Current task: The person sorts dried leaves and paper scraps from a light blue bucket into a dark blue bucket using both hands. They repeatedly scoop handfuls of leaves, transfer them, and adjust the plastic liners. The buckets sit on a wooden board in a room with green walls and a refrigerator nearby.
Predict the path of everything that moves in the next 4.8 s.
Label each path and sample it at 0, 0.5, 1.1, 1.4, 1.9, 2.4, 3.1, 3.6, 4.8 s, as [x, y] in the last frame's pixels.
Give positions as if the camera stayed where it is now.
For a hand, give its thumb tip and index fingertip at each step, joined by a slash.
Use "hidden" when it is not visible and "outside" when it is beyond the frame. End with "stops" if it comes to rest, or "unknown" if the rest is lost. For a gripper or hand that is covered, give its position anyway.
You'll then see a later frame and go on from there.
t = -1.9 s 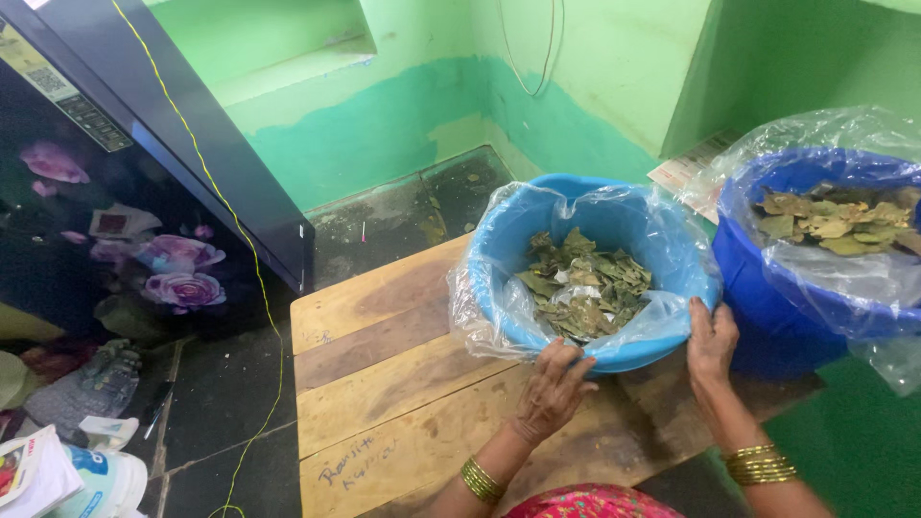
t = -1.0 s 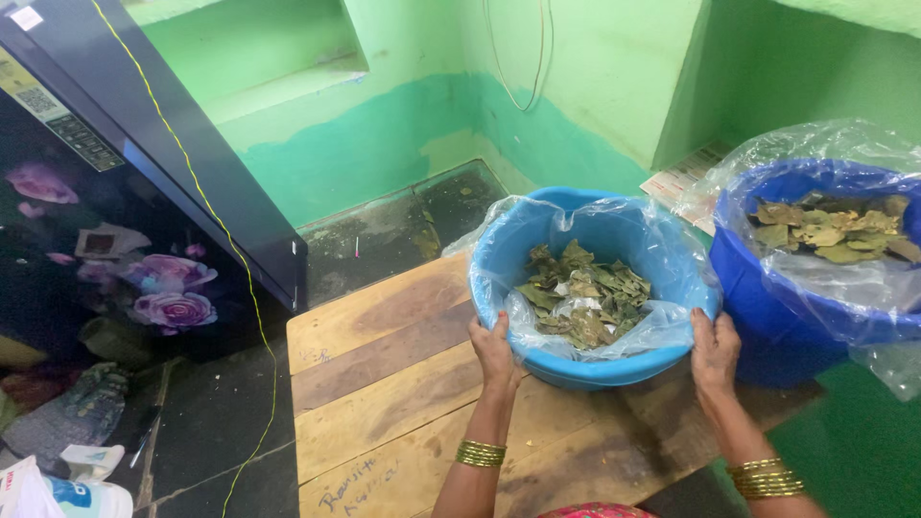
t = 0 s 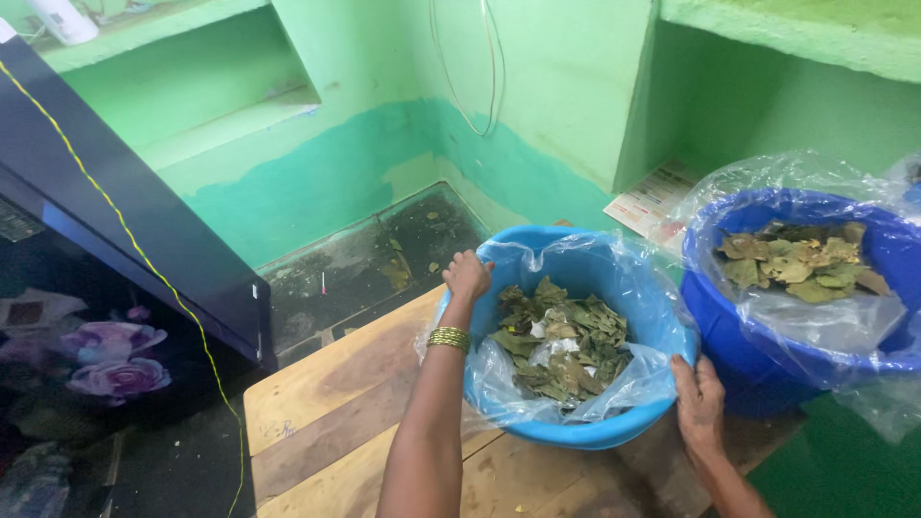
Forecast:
left hand: [493, 265]/[471, 259] [478, 258]/[473, 256] [464, 386]/[449, 377] [464, 374]/[464, 369] [461, 394]/[438, 382] [562, 420]/[550, 382] [504, 422]/[501, 386] [524, 325]/[519, 313] [507, 326]/[506, 321]
right hand: [680, 360]/[674, 356] [679, 360]/[675, 349] [678, 363]/[676, 364] [677, 367]/[674, 364] [705, 388]/[694, 379] [621, 394]/[620, 361] [676, 443]/[663, 416] [571, 329]/[552, 322] [557, 336]/[553, 331]

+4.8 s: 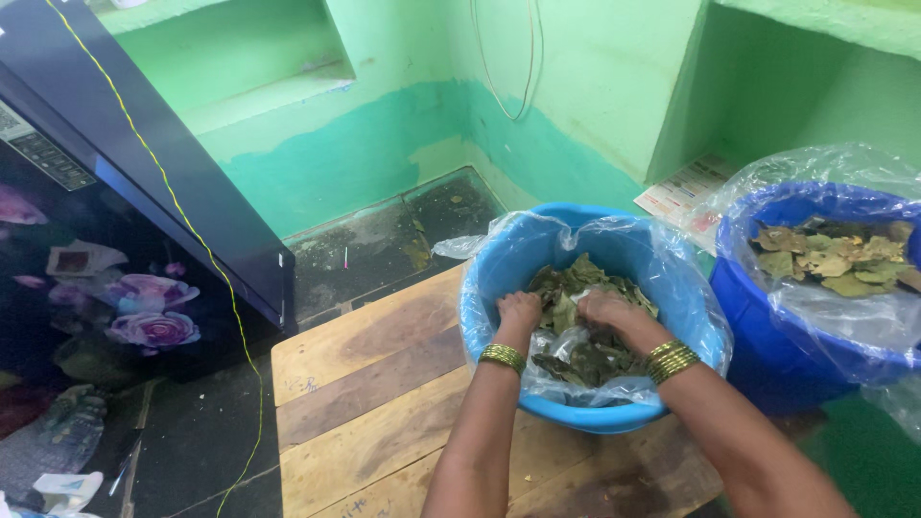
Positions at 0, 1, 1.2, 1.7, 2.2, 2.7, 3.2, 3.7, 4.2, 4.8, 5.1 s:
crumpled translucent plastic bag: [564, 342] [579, 312] [587, 293] [615, 264] [560, 278] [582, 256] [606, 230] outside [781, 255] [756, 273] [746, 273]
left hand: [532, 306]/[531, 302] [553, 290]/[541, 287] [538, 264]/[542, 275] [564, 301]/[558, 271] [508, 266]/[511, 248] [525, 269]/[523, 231] [557, 237]/[581, 215] [828, 269]/[800, 191] [877, 339]/[827, 312] [856, 348]/[813, 338] [877, 317]/[829, 307]
right hand: [582, 318]/[578, 314] [638, 240]/[626, 231] [661, 207]/[644, 202] [698, 172]/[690, 164] [651, 348]/[621, 299] [604, 319]/[633, 220] [605, 303]/[638, 214] outside [809, 298]/[795, 246] [811, 283]/[782, 291] [776, 298]/[772, 295]

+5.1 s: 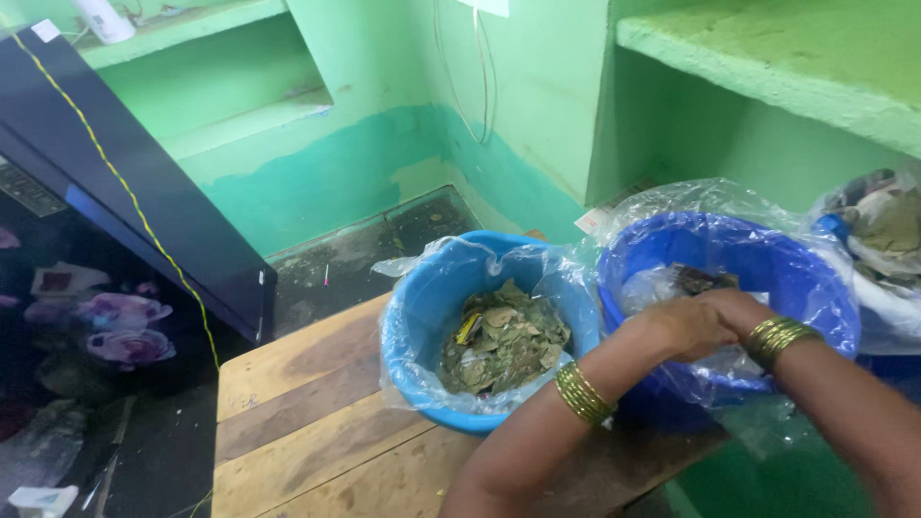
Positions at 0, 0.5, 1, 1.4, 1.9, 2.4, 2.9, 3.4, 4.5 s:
crumpled translucent plastic bag: [651, 292] [670, 273] [705, 277] stops
handful of dried leaves: hidden hidden hidden hidden hidden [506, 317] [493, 305] [631, 216] [707, 281]
left hand: [734, 336]/[704, 326] [500, 321]/[493, 305] [540, 424]/[573, 403] [521, 416]/[531, 402] [484, 283]/[480, 270] [467, 280]/[462, 270] [457, 271]/[460, 269] [509, 311]/[501, 301] [514, 350]/[505, 321]
right hand: [679, 317]/[679, 313] [671, 311]/[687, 263] [500, 353]/[493, 307] [513, 355]/[500, 317] [511, 360]/[500, 324] [502, 327]/[503, 321] [510, 315]/[494, 304] [627, 220]/[627, 200] [674, 336]/[677, 279]

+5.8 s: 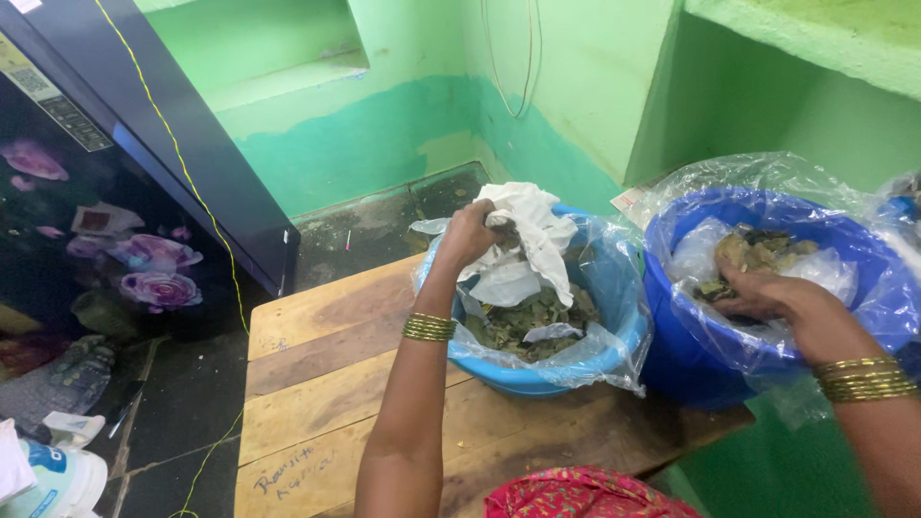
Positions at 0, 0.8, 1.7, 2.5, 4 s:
crumpled white cloth: [521, 242] [771, 123] [741, 258] [713, 268] [692, 245]
left hand: [504, 237]/[494, 214] [683, 101]/[677, 73] [701, 310]/[699, 283] [681, 306]/[681, 284] [516, 282]/[518, 278]
right hand: [714, 310]/[718, 254] [762, 286]/[780, 225] [760, 334]/[724, 270] [729, 326]/[699, 300] [554, 325]/[543, 292]

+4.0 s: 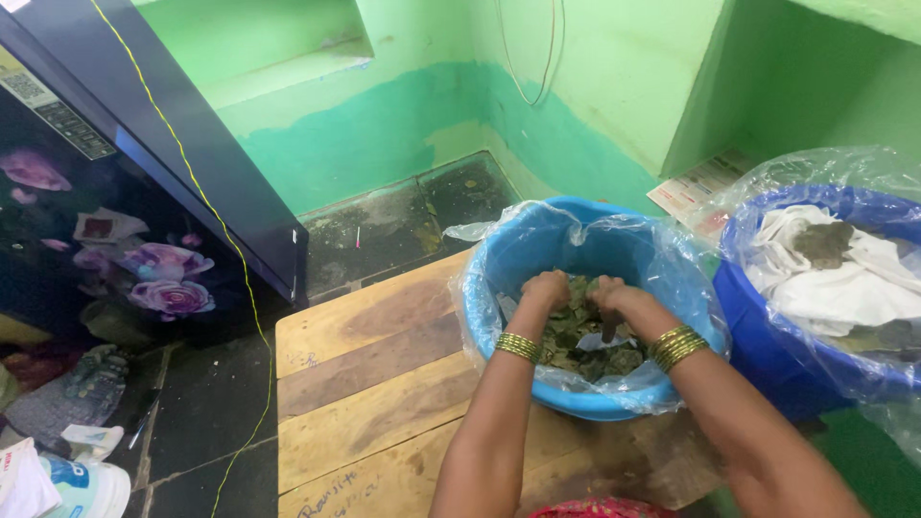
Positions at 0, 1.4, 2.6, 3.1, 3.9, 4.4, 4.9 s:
white paper scrap with dried leaves: [596, 341] [603, 340] [839, 275] [838, 289] [838, 289] hidden hidden
handful of dried leaves with yellow wrapper: hidden [547, 311] [571, 331] [567, 329] [650, 218] [900, 259] [803, 282]
left hand: [558, 294]/[558, 288] [554, 359]/[540, 315] [588, 379]/[567, 315] [560, 333]/[557, 335] [662, 216]/[666, 203] [880, 298]/[909, 268] [830, 380]/[799, 348]
right hand: [607, 341]/[589, 304] [602, 348]/[601, 330] [831, 282]/[863, 221] [807, 285]/[844, 211] outside outside [793, 293]/[787, 297]

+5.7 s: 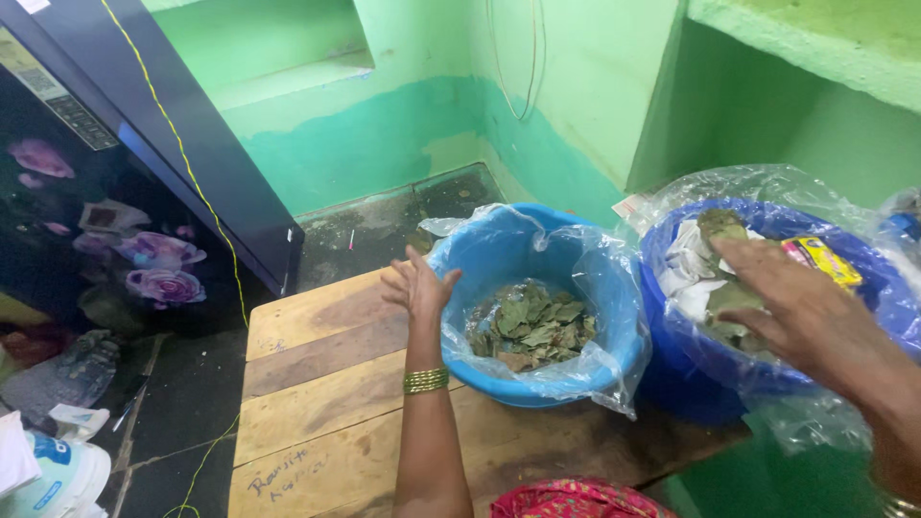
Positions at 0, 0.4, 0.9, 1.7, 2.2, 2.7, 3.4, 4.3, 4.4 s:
light blue plastic bucket: [538, 305] [524, 304] [512, 280] [503, 273] [504, 277] stops
clear plastic bucket liner: [543, 308] [526, 307] [513, 283] [503, 274] [505, 278] stops
clump of dried green leaves: hidden hidden [510, 280] [527, 275] [528, 282] [520, 277] [704, 224] [710, 258] [713, 256]
left hand: [459, 273]/[405, 247] [432, 301]/[424, 281] [426, 267]/[415, 233] [418, 270]/[408, 237] stops
right hand: [727, 317]/[725, 243] [572, 347]/[548, 280] [520, 318]/[486, 278] [519, 331]/[515, 298] [526, 318]/[505, 304] [528, 290]/[505, 270] [708, 246]/[692, 205] [715, 308]/[731, 217] [723, 297]/[750, 205]

